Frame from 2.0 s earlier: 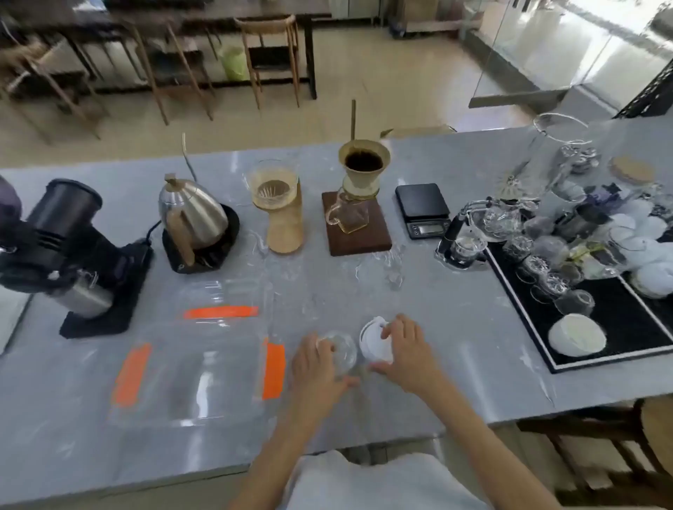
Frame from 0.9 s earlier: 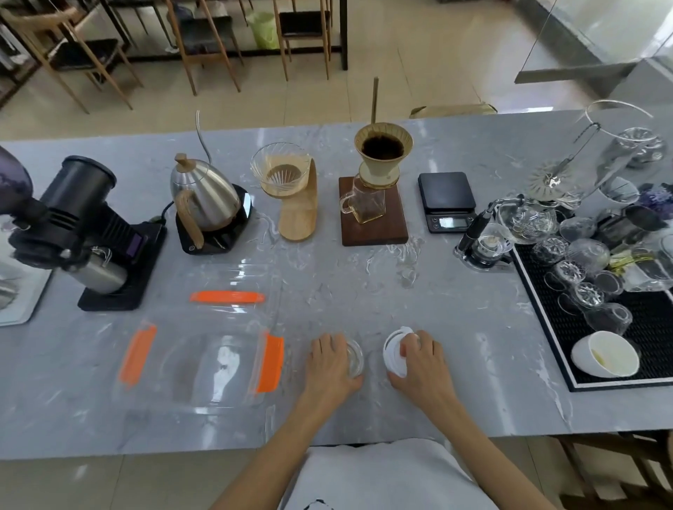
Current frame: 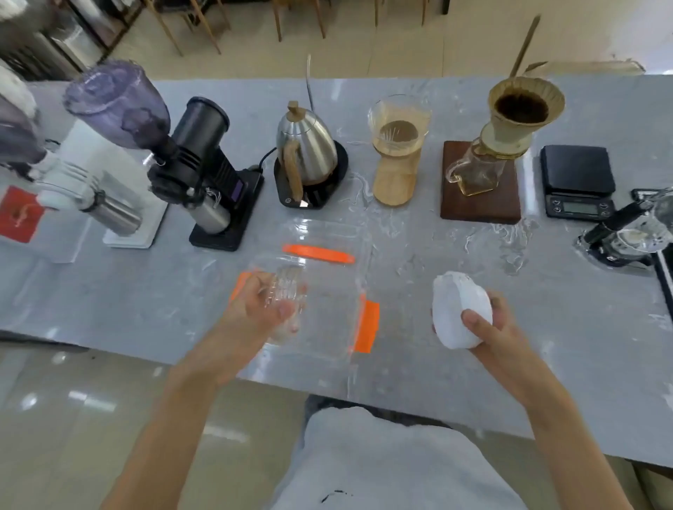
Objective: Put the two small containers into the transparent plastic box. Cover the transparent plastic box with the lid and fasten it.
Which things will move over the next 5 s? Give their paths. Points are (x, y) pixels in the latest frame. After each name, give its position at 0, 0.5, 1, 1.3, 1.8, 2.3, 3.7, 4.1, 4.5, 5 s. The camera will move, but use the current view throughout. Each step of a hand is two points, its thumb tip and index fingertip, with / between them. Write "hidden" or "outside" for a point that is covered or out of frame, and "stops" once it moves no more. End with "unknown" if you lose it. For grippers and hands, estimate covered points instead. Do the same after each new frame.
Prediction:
small clear round container: (286, 300) (275, 307) (279, 306) (281, 306) (284, 305) (288, 305) (284, 314) (285, 315) (245, 302) (245, 302)
small white round container: (461, 309) (287, 310) (305, 311) (309, 310) (311, 309) (311, 310) (309, 316) (304, 316) (291, 312) (291, 312)
left hand: (297, 299)/(295, 278) (298, 337)/(289, 301) (280, 314)/(290, 294) (285, 305)/(293, 285) (280, 318)/(289, 291) (283, 319)/(293, 295) (289, 321)/(297, 295) (289, 328)/(295, 298) (247, 308)/(249, 277) (223, 265)/(226, 261)
right hand: (455, 316)/(461, 289) (286, 340)/(310, 283) (308, 336)/(319, 295) (311, 338)/(319, 295) (303, 336)/(322, 284) (310, 336)/(320, 293) (308, 333)/(323, 300) (303, 327)/(316, 294) (359, 312)/(366, 298) (370, 289)/(366, 285)

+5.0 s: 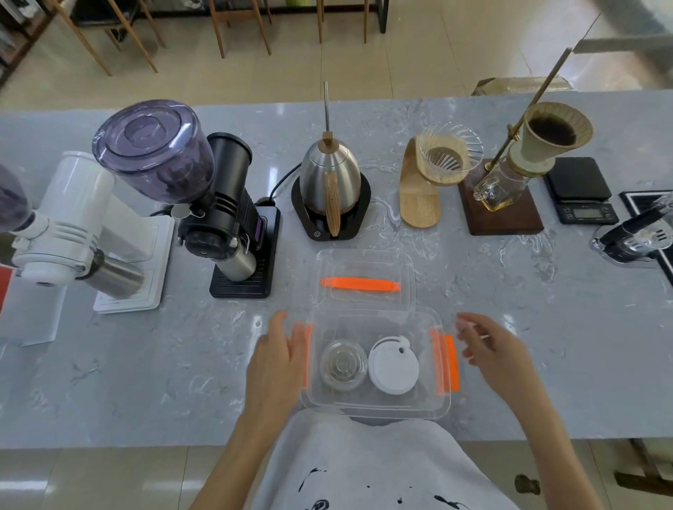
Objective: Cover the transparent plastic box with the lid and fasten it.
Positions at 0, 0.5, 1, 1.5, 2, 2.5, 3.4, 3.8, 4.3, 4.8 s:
transparent plastic box with orange latches: (376, 362) (376, 362) (376, 362) (376, 362) (376, 362) (376, 362) (374, 350) stops
transparent lid with orange handle: (361, 284) (361, 284) (370, 270) (374, 265) (372, 352) (373, 352) (372, 340) stops
left hand: (299, 324)/(293, 316) (315, 282)/(314, 292) (316, 269)/(319, 272) (317, 260)/(316, 268) (312, 353)/(301, 348) (313, 349)/(307, 347) (316, 341)/(309, 360) (314, 337)/(316, 340) (323, 330)/(311, 312) (322, 330)/(306, 305)
right hand: (462, 325)/(454, 320) (415, 296)/(412, 294) (423, 271)/(424, 269) (437, 262)/(434, 261) (449, 365)/(444, 340) (449, 370)/(441, 340) (428, 355)/(444, 325) (430, 355)/(439, 329) (431, 345)/(441, 317) (434, 344)/(440, 313)

